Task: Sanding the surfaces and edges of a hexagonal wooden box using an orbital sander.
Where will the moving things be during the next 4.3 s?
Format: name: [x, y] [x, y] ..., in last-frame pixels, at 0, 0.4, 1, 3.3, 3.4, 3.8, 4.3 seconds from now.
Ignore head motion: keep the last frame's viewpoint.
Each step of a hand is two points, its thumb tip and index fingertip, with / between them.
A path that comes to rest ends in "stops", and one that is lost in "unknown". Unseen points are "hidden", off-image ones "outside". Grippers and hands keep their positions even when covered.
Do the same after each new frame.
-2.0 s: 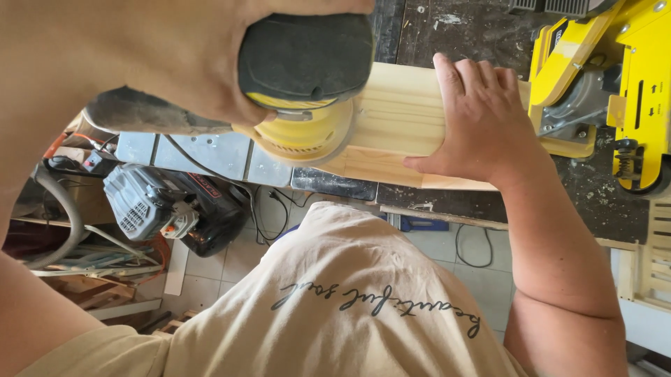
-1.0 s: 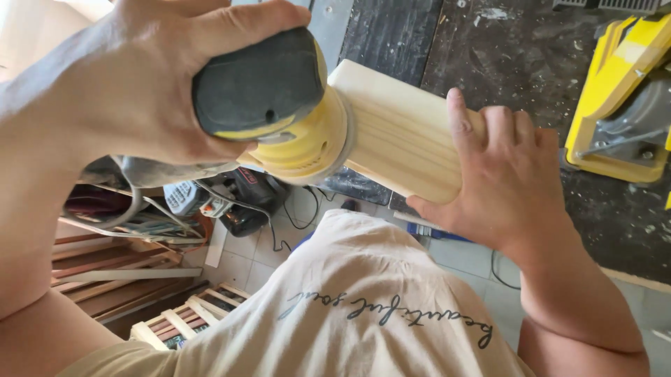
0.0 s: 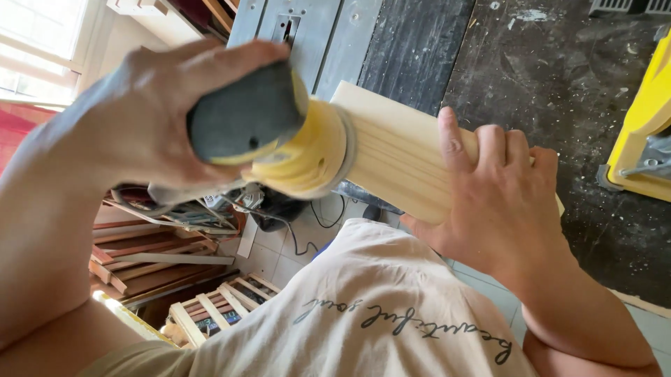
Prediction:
yellow orbital sander: [275, 134] [272, 148] [283, 146] hidden [283, 94] [255, 131] [250, 110]
hexagonal wooden box: [409, 157] [402, 160] [404, 160] [396, 173] [396, 173] [386, 158] [384, 156]
left hand: [239, 172]/[280, 48] [241, 185]/[280, 68] [251, 179]/[292, 63] unknown
right hand: [402, 225]/[450, 114] [400, 225]/[448, 114] [404, 225]/[445, 114] [417, 228]/[440, 114] [419, 226]/[443, 113] [398, 217]/[447, 100] [406, 213]/[430, 104]

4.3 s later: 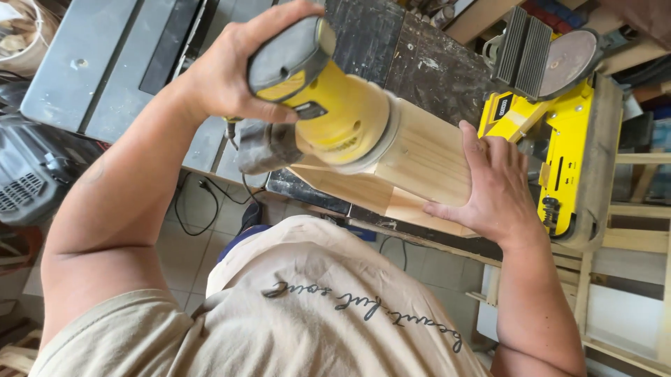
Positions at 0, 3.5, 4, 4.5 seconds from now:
yellow orbital sander: [320, 99] hidden hidden [259, 82]
hexagonal wooden box: [404, 162] [381, 179] [382, 172] [379, 161]
right hand: [424, 213]/[461, 125] [406, 211]/[459, 139] [404, 210]/[459, 140] [413, 210]/[462, 127]

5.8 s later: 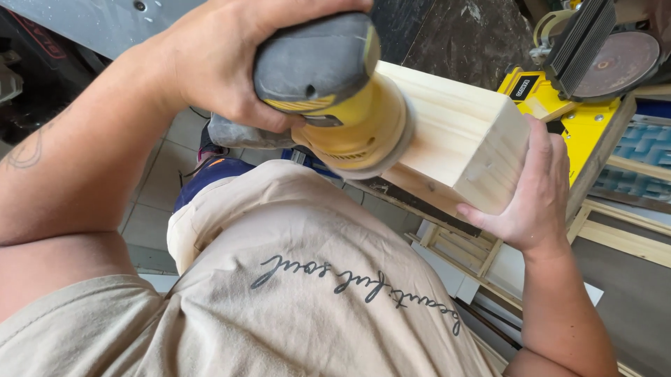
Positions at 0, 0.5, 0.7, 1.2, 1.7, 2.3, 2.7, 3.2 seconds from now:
yellow orbital sander: [333, 96] [330, 100] [329, 101] [331, 106] [331, 117] [339, 139] [334, 136] [335, 153]

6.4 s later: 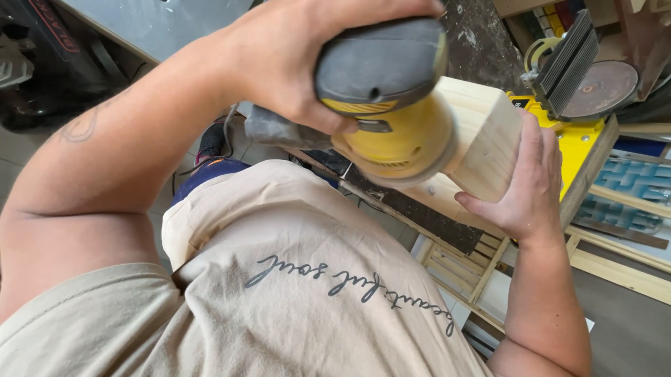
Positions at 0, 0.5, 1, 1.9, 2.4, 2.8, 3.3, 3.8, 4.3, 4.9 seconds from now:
yellow orbital sander: [388, 103] [314, 107] [328, 154] [435, 45] [307, 41] [275, 67] [286, 53] [286, 57] [278, 65] [275, 76]
hexagonal wooden box: [461, 152] [434, 137] [440, 142] [432, 154] [426, 144] [427, 138] stops
left hand: [351, 129]/[421, 6] [295, 141]/[304, 39] [305, 190]/[296, 132] [408, 41]/outside [284, 42]/outside [254, 83]/outside [265, 76]/outside [256, 80]/outside [249, 88]/outside [246, 98]/outside

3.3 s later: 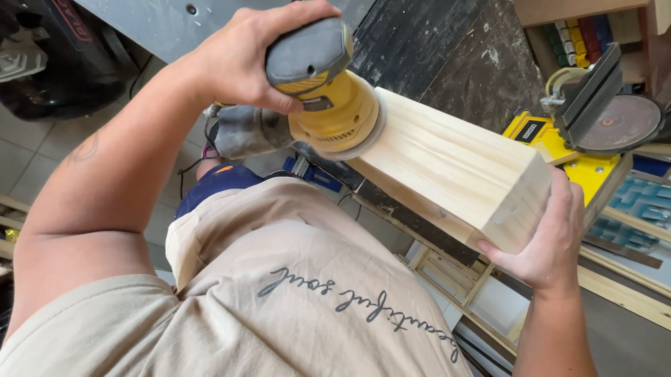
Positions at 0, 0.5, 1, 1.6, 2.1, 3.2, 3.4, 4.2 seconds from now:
yellow orbital sander: [323, 92] [323, 95] [315, 104] [311, 115] [312, 122] [298, 108] [304, 99] [301, 101]
left hand: [299, 113]/[331, 17] [291, 116]/[331, 22] [284, 125]/[329, 32] [280, 134]/[326, 40] [279, 142]/[325, 51] [270, 129]/[302, 40] [275, 104]/[290, 24] [282, 102]/[289, 75]

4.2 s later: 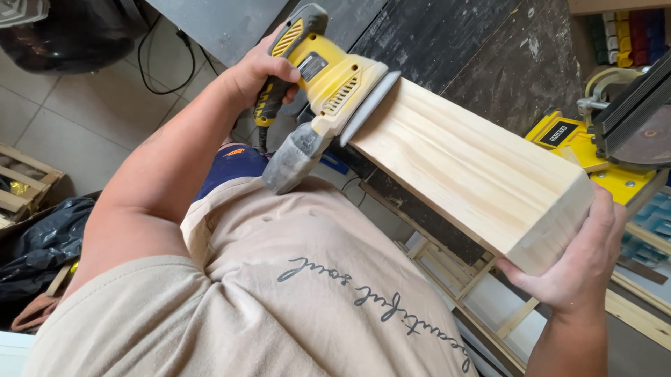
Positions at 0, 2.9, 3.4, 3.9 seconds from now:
yellow orbital sander: [320, 75] hidden [446, 235] [423, 202]
hexagonal wooden box: [470, 173] [501, 196] [503, 212] [491, 205]
right hand: [496, 259]/[596, 186] [484, 239]/[586, 169] [491, 221]/[592, 173] [497, 222]/[590, 177]

